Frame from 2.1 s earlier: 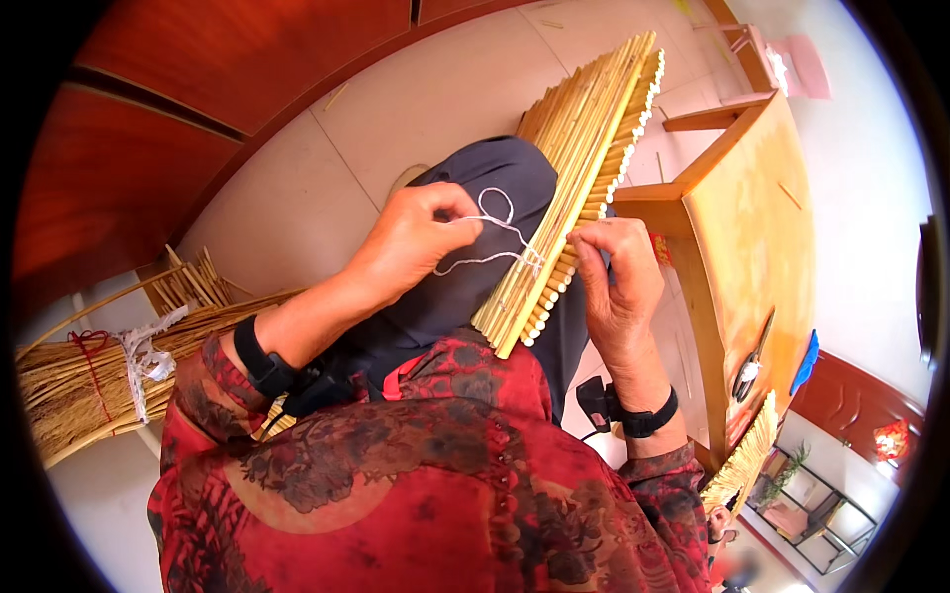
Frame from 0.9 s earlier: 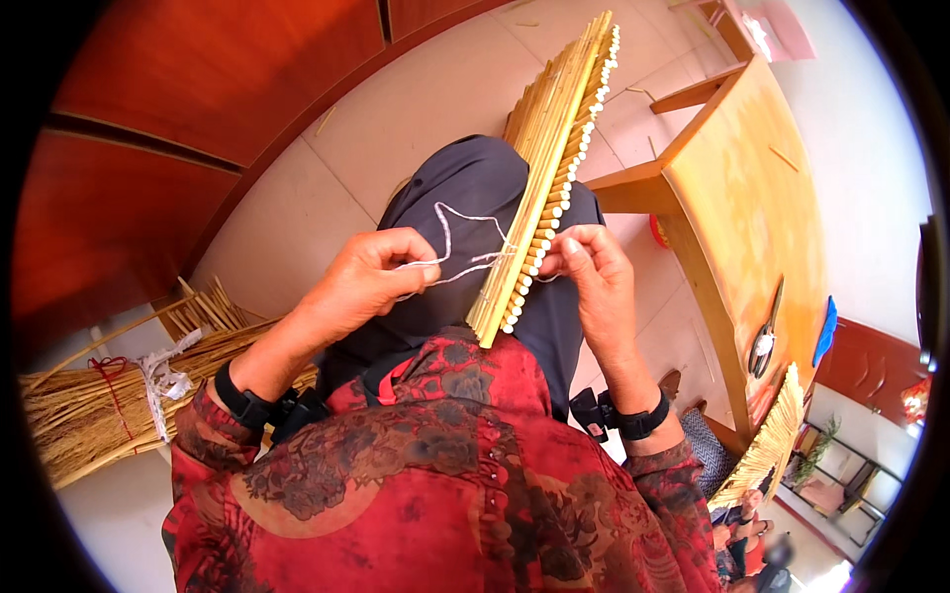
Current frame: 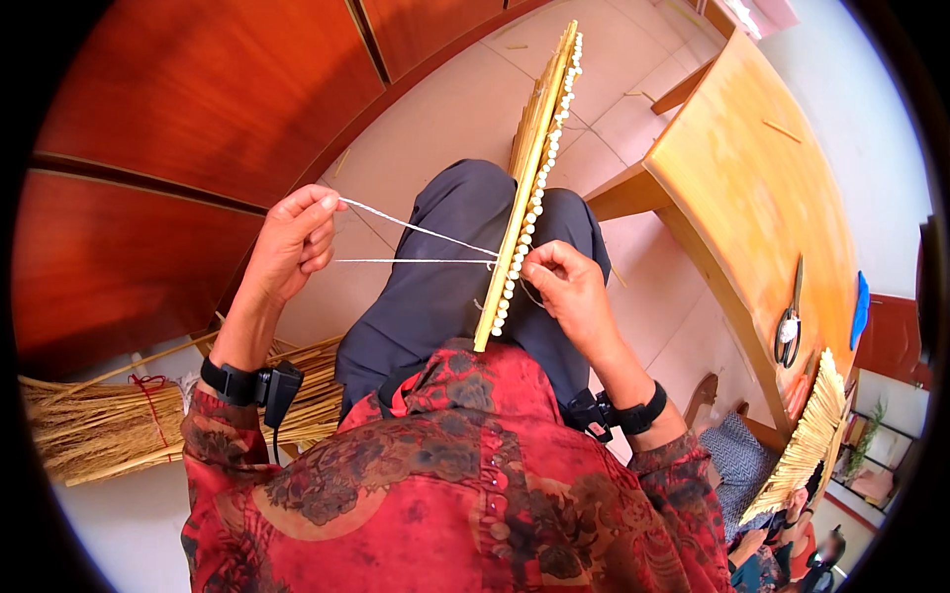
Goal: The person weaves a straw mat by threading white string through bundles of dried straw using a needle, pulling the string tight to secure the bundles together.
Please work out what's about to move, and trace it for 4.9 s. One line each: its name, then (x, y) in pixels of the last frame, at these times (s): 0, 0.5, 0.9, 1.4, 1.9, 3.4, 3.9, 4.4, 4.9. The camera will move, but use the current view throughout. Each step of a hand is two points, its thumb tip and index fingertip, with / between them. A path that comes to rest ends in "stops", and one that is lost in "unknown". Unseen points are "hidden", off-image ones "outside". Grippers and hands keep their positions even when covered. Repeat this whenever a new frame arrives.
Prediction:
woven straw mat: (536, 170) (536, 171) (539, 172) (539, 172) (544, 168) (535, 173) (489, 208) (462, 209) (466, 216)
white string: (419, 228) (422, 215) (428, 212) (450, 223) (627, 302) (589, 285) (573, 290) (452, 299) (451, 309)
metal sewing needle: hidden hidden hidden hidden hidden hidden (634, 308) (451, 301) (449, 309)
left hand: (328, 194)/(336, 208) (341, 170)/(349, 182) (360, 165)/(368, 178) (398, 175)/(399, 187) (522, 231)/(524, 234) (544, 215)/(551, 214) (457, 219)/(459, 211) (411, 260)/(417, 256) (423, 254)/(427, 250)
right hand: (523, 267)/(522, 271) (524, 268)/(523, 268) (548, 260)/(543, 254) (563, 267)/(566, 266) (717, 342)/(720, 348) (714, 372)/(707, 361) (646, 320)/(630, 310) (475, 308)/(478, 297) (478, 330)/(464, 308)

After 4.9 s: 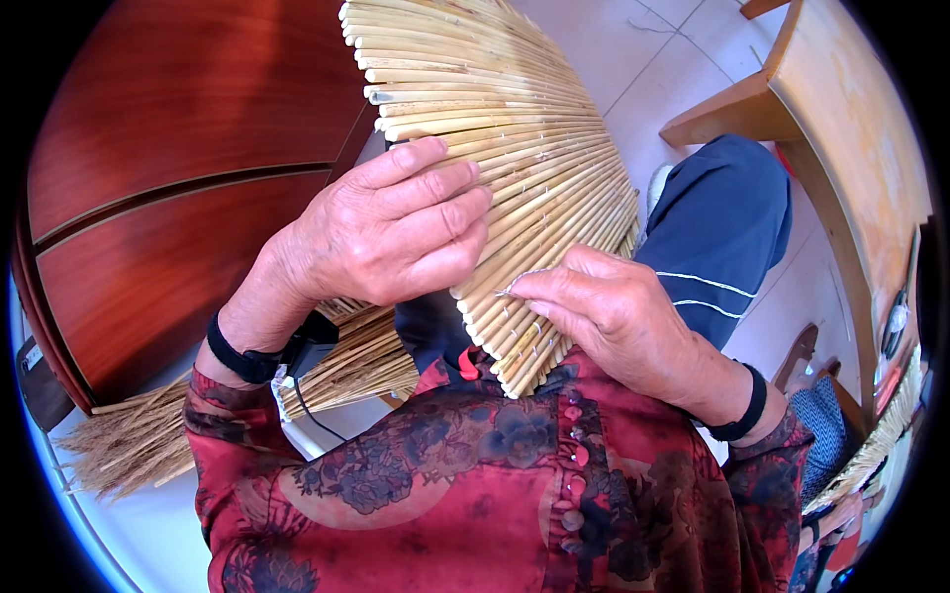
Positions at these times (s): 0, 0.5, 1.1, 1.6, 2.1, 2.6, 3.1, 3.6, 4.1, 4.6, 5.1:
woven straw mat: (512, 170) (519, 171) (540, 155) (624, 145) (625, 148) (625, 151) stops
white string: (508, 292) (513, 291) (591, 247) (684, 282) (683, 237) (675, 243) (703, 291) (702, 297) (690, 297) (683, 299) (675, 294)
metal sewing needle: (505, 292) (509, 292) (555, 262) hidden hidden hidden hidden hidden hidden hidden hidden
left hand: (462, 228)/(464, 225) (465, 226)/(467, 223) (548, 189)/(537, 169) (625, 173)/(651, 156) unknown
right hand: (543, 315)/(523, 290) (549, 312)/(526, 291) (632, 267)/(617, 251) (695, 240)/(683, 229) (728, 264)/(716, 241) (719, 266)/(709, 242) (710, 255)/(701, 235) (701, 256)/(694, 236) (691, 254)/(686, 238) (684, 252)/(684, 241) (679, 251)/(680, 243)

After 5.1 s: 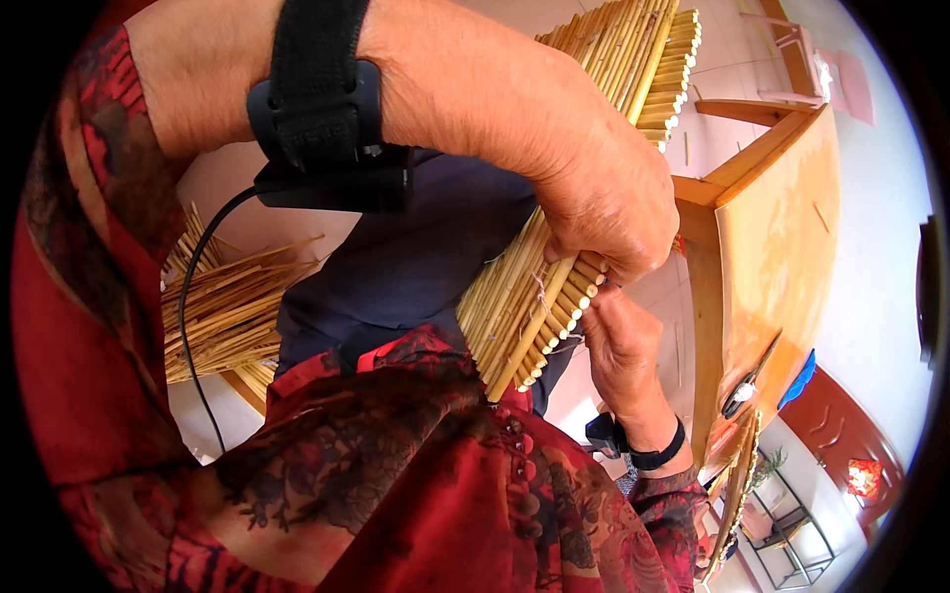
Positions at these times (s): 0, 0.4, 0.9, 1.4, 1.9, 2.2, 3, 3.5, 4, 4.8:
woven straw mat: (564, 215) (568, 216) (567, 200) (582, 174) (569, 156) (634, 116) (690, 364) (703, 441) (673, 382) (695, 371)
white string: (567, 342) (573, 344) (566, 335) (576, 352) (886, 454) stops
left hand: (574, 254)/(580, 251) (562, 249)/(577, 244) (561, 251)/(573, 243) (564, 248)/(571, 243) (559, 231)/(587, 213) (708, 103)/(744, 41) unknown
right hand: (577, 307)/(583, 302) (583, 314)/(586, 303) (580, 305)/(580, 298) (568, 300)/(572, 272) (642, 289)/(656, 247) (798, 390)/(846, 330) unknown

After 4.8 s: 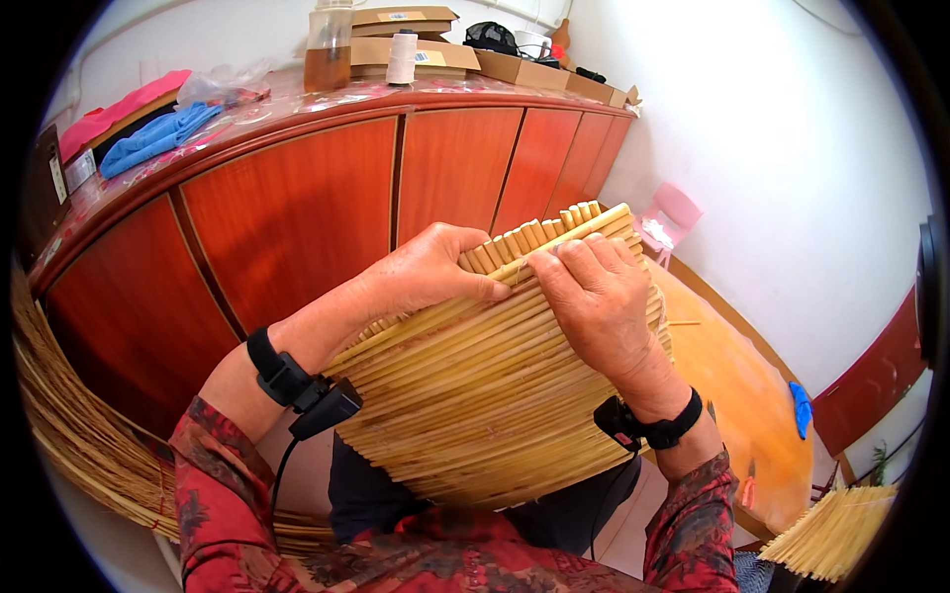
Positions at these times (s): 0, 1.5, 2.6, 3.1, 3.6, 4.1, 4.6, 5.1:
woven straw mat: (497, 371) (488, 366) (485, 369) (475, 381) (478, 370) (453, 303) (442, 282) (486, 400)
white string: (662, 308) (662, 308) (590, 266) (558, 248) (585, 186) (553, 266) (583, 322) (541, 442)
metal sewing needle: hidden hidden hidden hidden (615, 154) (642, 290) (605, 398) (585, 442)
left hand: (506, 293)/(498, 275) (511, 294)/(502, 275) (513, 286)/(504, 271) (522, 286)/(516, 274) (521, 271)/(506, 259) (475, 232)/(447, 212) (456, 252)/(438, 242) (515, 392)/(512, 379)
right hand: (550, 283)/(544, 258) (577, 270)/(579, 236) (536, 280)/(526, 261) (549, 284)/(539, 263) (587, 202)/(582, 194) (664, 301)/(645, 309) (751, 448)/(752, 447) (591, 445)/(586, 449)

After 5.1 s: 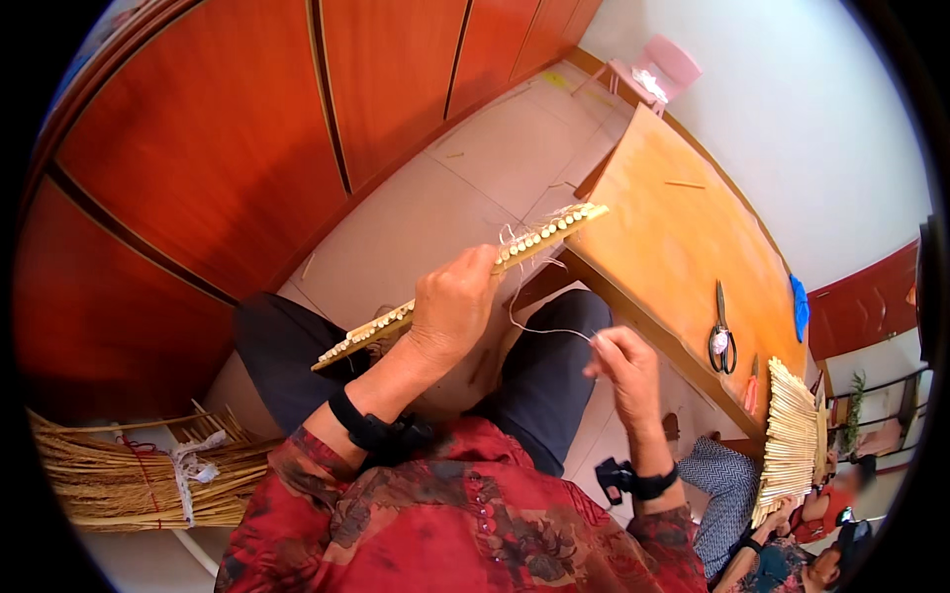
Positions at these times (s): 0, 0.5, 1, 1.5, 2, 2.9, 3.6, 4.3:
woven straw mat: (460, 289) (484, 280) (527, 258) (532, 249) (535, 242) (517, 243) (469, 293) (464, 302)
white string: (534, 329) (542, 329) (537, 346) (586, 316) (589, 307) (598, 325) (598, 335) (598, 333)
metal sewing needle: (591, 339) (582, 280) (609, 287) (632, 293) (622, 311) (638, 399) (636, 386) (634, 370)
left hand: (498, 275)/(493, 258) (527, 311)/(525, 282) (569, 254)/(564, 237) (556, 240)/(553, 250) (547, 226)/(559, 211) (548, 265)/(554, 248) (486, 243)/(487, 215) (501, 251)/(500, 237)
right hand: (597, 343)/(591, 346) (574, 288)/(560, 291) (594, 292)/(584, 296) (652, 292)/(642, 289) (639, 304)/(628, 303) (656, 388)/(642, 392) (653, 384)/(635, 385) (641, 378)/(624, 380)

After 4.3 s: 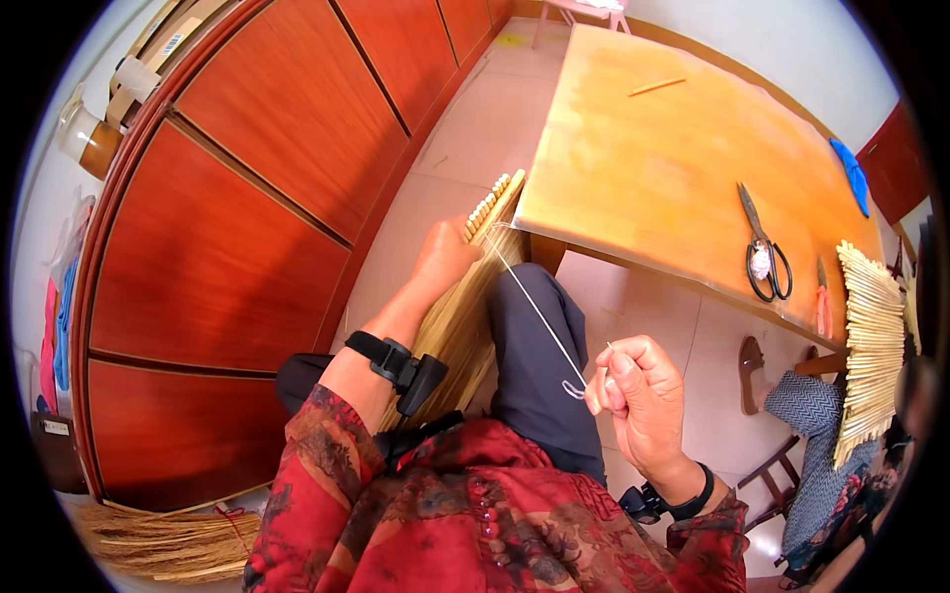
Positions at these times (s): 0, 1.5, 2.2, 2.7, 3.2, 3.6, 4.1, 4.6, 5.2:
woven straw mat: (460, 311) (395, 306) (392, 286) (389, 287) (389, 288) (391, 289) (391, 291) (401, 299) (392, 289)
white string: (543, 319) (378, 243) (387, 221) (392, 218) (397, 218) (397, 217) (397, 217) (408, 219) (397, 226)
metal sewing needle: (610, 347) (370, 279) (374, 239) (376, 236) (379, 237) (380, 238) (381, 238) (392, 240) (381, 245)
left hand: (475, 248)/(473, 233) (374, 281)/(370, 244) (381, 267)/(375, 228) (386, 264)/(380, 225) (385, 267)/(382, 230) stops
right hand: (621, 355)/(601, 361) (398, 281)/(397, 273) (403, 246)/(389, 234) (408, 241)/(395, 236) (410, 247)/(399, 237) (411, 243)/(399, 236) (415, 244)/(399, 237) (424, 248)/(406, 240) (416, 255)/(400, 245)

